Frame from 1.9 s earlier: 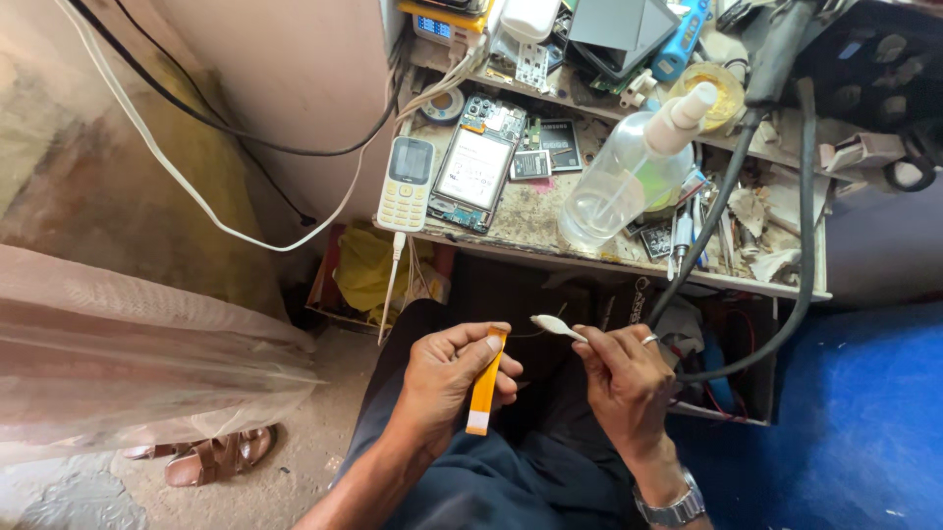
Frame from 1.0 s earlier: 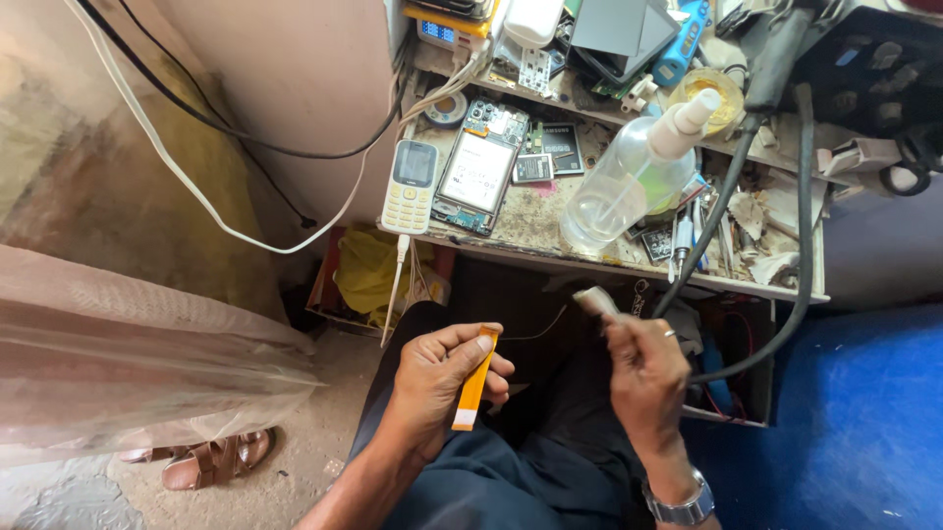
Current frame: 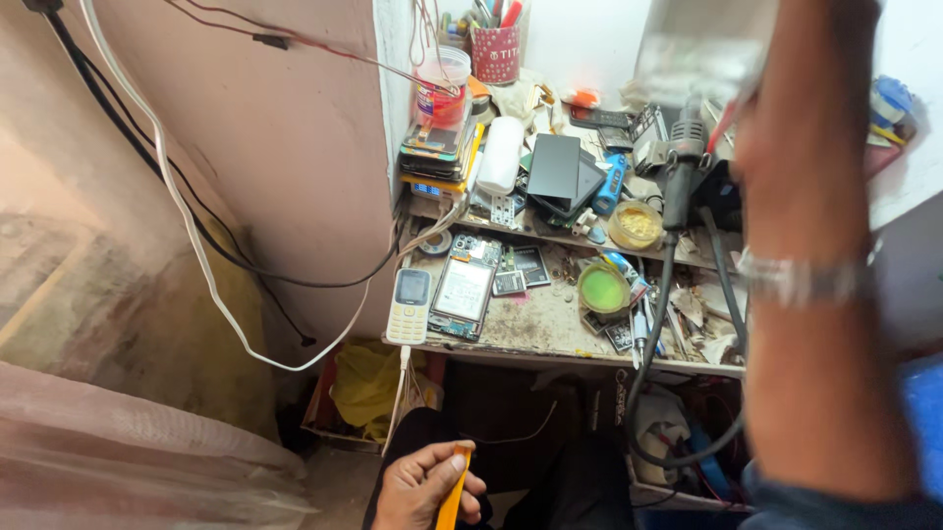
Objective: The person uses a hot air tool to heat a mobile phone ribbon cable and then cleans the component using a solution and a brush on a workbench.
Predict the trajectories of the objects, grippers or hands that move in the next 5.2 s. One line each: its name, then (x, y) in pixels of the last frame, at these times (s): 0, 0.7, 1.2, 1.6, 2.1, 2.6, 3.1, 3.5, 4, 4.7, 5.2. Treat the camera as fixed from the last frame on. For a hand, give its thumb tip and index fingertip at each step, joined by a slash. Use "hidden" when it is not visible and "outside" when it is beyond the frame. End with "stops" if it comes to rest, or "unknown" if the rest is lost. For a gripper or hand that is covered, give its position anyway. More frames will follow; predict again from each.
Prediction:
orange ribbon cable: (451, 498) (456, 484) (472, 486) (487, 486) (505, 492) (515, 506) (513, 511) (511, 510) (511, 510) (514, 500) (552, 443)
red and white toothbrush: (722, 128) (738, 212) (747, 262) (674, 308) (659, 337) stops
left hand: (458, 460)/(471, 449) (461, 454)/(473, 442) (473, 445)/(483, 429) (488, 450)/(486, 419) (512, 457)/(496, 413) (519, 465)/(500, 418) (520, 469)/(498, 416) (516, 467)/(496, 417) (518, 466)/(500, 418) (516, 471)/(495, 419) (466, 470)/(483, 467)
right hand: (712, 133)/(701, 82) (666, 59)/(680, 11) (712, 268)/(733, 228) (678, 307)/(687, 283) (551, 436)/(536, 423) (538, 445)/(526, 468) (531, 451)/(519, 459) (551, 446)/(537, 446) (547, 448)/(540, 454) (538, 454)/(528, 464) (593, 413)/(581, 423)

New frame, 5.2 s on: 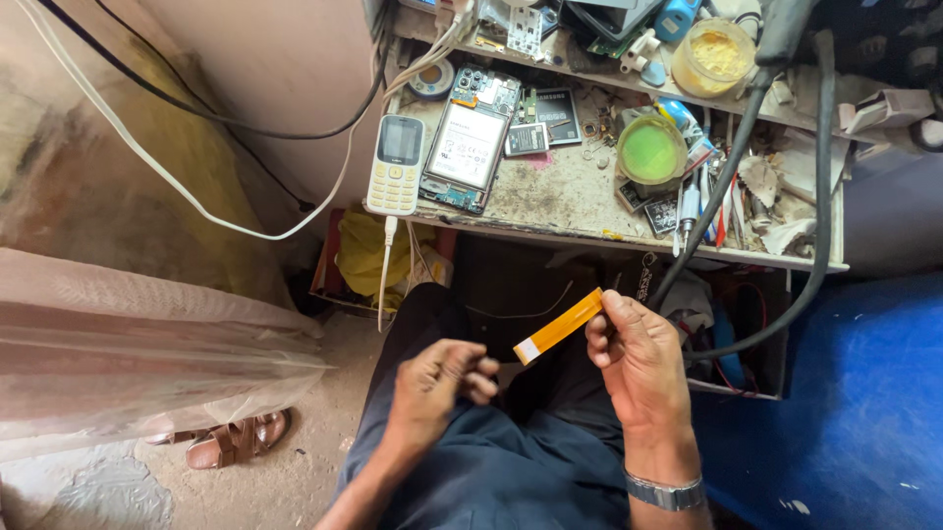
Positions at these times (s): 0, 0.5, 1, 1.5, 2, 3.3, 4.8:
orange ribbon cable: (561, 327) (569, 321) (555, 330) (555, 352) (520, 369) (513, 384) (508, 376)
left hand: (462, 349)/(482, 345) (512, 367)/(523, 346) (522, 346)/(522, 313) (515, 357)/(522, 324) (498, 360)/(513, 335) (487, 349)/(518, 338) (482, 342)/(502, 330)
right hand: (616, 297)/(599, 308) (626, 299)/(612, 306) (617, 331)/(599, 334) (612, 366)/(602, 380) (549, 406)/(545, 417) (528, 444)/(528, 447) (610, 384)/(600, 375)

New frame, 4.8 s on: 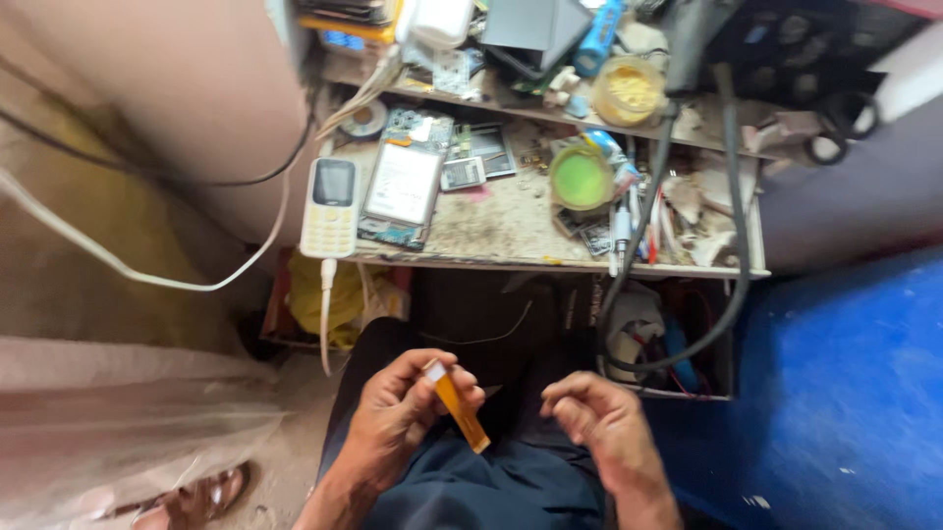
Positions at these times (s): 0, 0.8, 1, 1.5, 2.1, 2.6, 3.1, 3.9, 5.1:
orange ribbon cable: (458, 408) (461, 386) (466, 386) (467, 390) (473, 394) (452, 393) (470, 415) (477, 423) (473, 424)
metal tweezers: (667, 230) (688, 221) (687, 228) (644, 274) (533, 353) (559, 343) (526, 355) (561, 335) (543, 374)
left hand: (429, 376)/(450, 361) (435, 363)/(451, 347) (439, 365)/(456, 348) (442, 370)/(457, 350) (448, 381)/(463, 353) (431, 378)/(455, 356) (465, 423)/(478, 397) (468, 421)/(485, 396) (456, 407)/(479, 385)
right hand: (561, 403)/(552, 395) (693, 237)/(704, 217) (702, 245)/(711, 224) (640, 326)/(629, 299) (493, 368)/(488, 342) (517, 355)/(515, 333) (493, 379)/(489, 360) (522, 354)/(520, 335) (499, 384)/(497, 364)

